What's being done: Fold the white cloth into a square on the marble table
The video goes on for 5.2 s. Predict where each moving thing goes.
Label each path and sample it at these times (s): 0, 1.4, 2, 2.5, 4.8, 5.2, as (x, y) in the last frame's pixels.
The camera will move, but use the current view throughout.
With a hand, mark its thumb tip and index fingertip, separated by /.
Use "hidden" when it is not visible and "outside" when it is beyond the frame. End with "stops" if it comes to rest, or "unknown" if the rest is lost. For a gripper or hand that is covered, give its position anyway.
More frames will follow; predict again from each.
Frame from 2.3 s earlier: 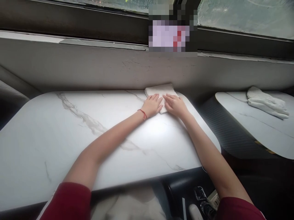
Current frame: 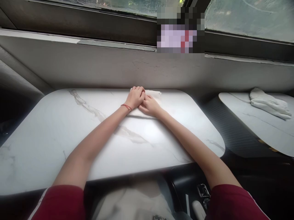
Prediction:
folded white cloth: (145, 103) (117, 118) (107, 100) (107, 100) (53, 127) (93, 100)
left hand: (143, 92)/(145, 94) (121, 106)/(119, 110) (105, 90)/(104, 92) (106, 94)/(108, 92) (70, 110)/(63, 123) (84, 108)/(87, 100)
right hand: (139, 105)/(137, 102) (111, 122)/(112, 125) (100, 105)/(101, 108) (100, 105)/(97, 104) (51, 144)/(49, 140) (86, 107)/(83, 101)

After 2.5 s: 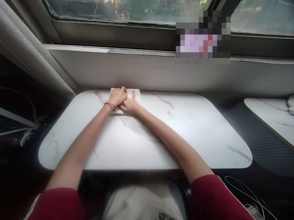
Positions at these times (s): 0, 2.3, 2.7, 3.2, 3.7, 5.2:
folded white cloth: (125, 100) (83, 120) (114, 99) (126, 117) (130, 138) (141, 125)
left hand: (125, 94)/(126, 93) (97, 107)/(90, 118) (108, 106)/(109, 99) (119, 118)/(118, 115) (120, 137)/(112, 130) (123, 126)/(128, 125)
right hand: (120, 105)/(116, 103) (81, 134)/(79, 131) (108, 106)/(105, 100) (120, 123)/(115, 117) (122, 141)/(118, 139) (132, 124)/(134, 124)

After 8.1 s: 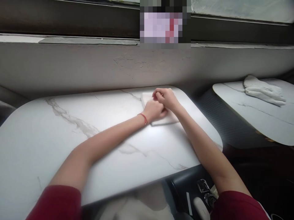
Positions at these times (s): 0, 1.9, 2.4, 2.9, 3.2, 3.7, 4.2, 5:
folded white cloth: (160, 108) (202, 142) (162, 115) (144, 98) (148, 111) (149, 139) (127, 107) (124, 105)
left hand: (164, 109)/(161, 110) (195, 156)/(202, 147) (167, 123)/(169, 117) unknown
right hand: (158, 96)/(153, 100) (182, 128)/(182, 136) (146, 111)/(142, 114) (133, 95)/(130, 97) (134, 107)/(133, 109) (129, 136)/(130, 137) (114, 105)/(112, 107) (111, 103)/(110, 105)

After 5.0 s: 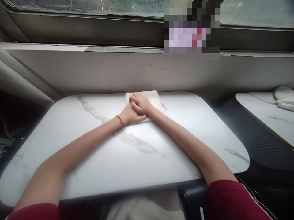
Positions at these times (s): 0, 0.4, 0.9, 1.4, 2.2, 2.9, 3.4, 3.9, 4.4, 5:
folded white cloth: (144, 106) (144, 110) (161, 156) (133, 120) (119, 109) (121, 110) (116, 120) (92, 174) (63, 154) (93, 108)
left hand: (144, 115)/(142, 116) (144, 121)/(141, 122) (156, 173)/(166, 149) (139, 129)/(139, 118) (125, 113)/(124, 104) (125, 114)/(123, 105) (122, 124)/(122, 114) (96, 179)/(100, 156) (64, 155)/(70, 139) (92, 107)/(96, 104)
right hand: (133, 103)/(130, 105) (131, 108)/(129, 110) (134, 143)/(138, 151) (136, 125)/(132, 120) (133, 118)/(126, 110) (134, 118)/(126, 111) (131, 127)/(124, 124) (112, 188)/(104, 177) (76, 169)/(67, 160) (97, 117)/(92, 112)

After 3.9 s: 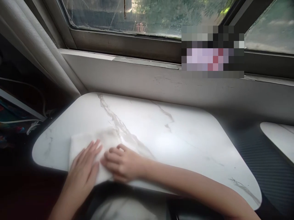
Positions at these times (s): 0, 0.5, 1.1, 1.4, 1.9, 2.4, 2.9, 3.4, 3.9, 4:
folded white cloth: (96, 158) (78, 136) (108, 105) (122, 122) (131, 137) (129, 106) (137, 116) (143, 156) (152, 130) (154, 126)
left hand: (97, 163)/(105, 145) (79, 136)/(86, 125) (108, 104)/(111, 102) (122, 126)/(127, 118) (131, 139)/(135, 130) (129, 109)/(131, 102) (136, 120)/(140, 114) (148, 146)/(143, 143) (147, 126)/(147, 124) (147, 126)/(148, 123)
right hand: (108, 174)/(104, 164) (84, 150)/(80, 141) (109, 113)/(107, 108) (129, 133)/(123, 125) (140, 149)/(132, 138) (134, 113)/(128, 107) (142, 127)/(136, 119) (148, 148)/(146, 152) (158, 132)/(152, 125) (160, 129)/(156, 122)

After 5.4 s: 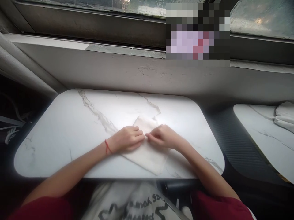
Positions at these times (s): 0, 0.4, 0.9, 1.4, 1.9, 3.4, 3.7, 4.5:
folded white cloth: (147, 144) (147, 145) (164, 149) (192, 129) (180, 107) (148, 106) (147, 103) (139, 140)
left hand: (141, 139)/(138, 142) (141, 140)/(139, 143) (154, 146)/(157, 146) (184, 131)/(185, 129) (171, 110)/(172, 103) (147, 106)/(140, 100) (144, 104)/(143, 98) (128, 134)/(133, 134)
right hand: (147, 135)/(162, 141) (149, 138)/(165, 142) (165, 133)/(173, 146) (199, 114)/(199, 120) (182, 109)/(181, 107) (158, 122)/(152, 120) (154, 123)/(147, 118) (144, 141)/(144, 142)

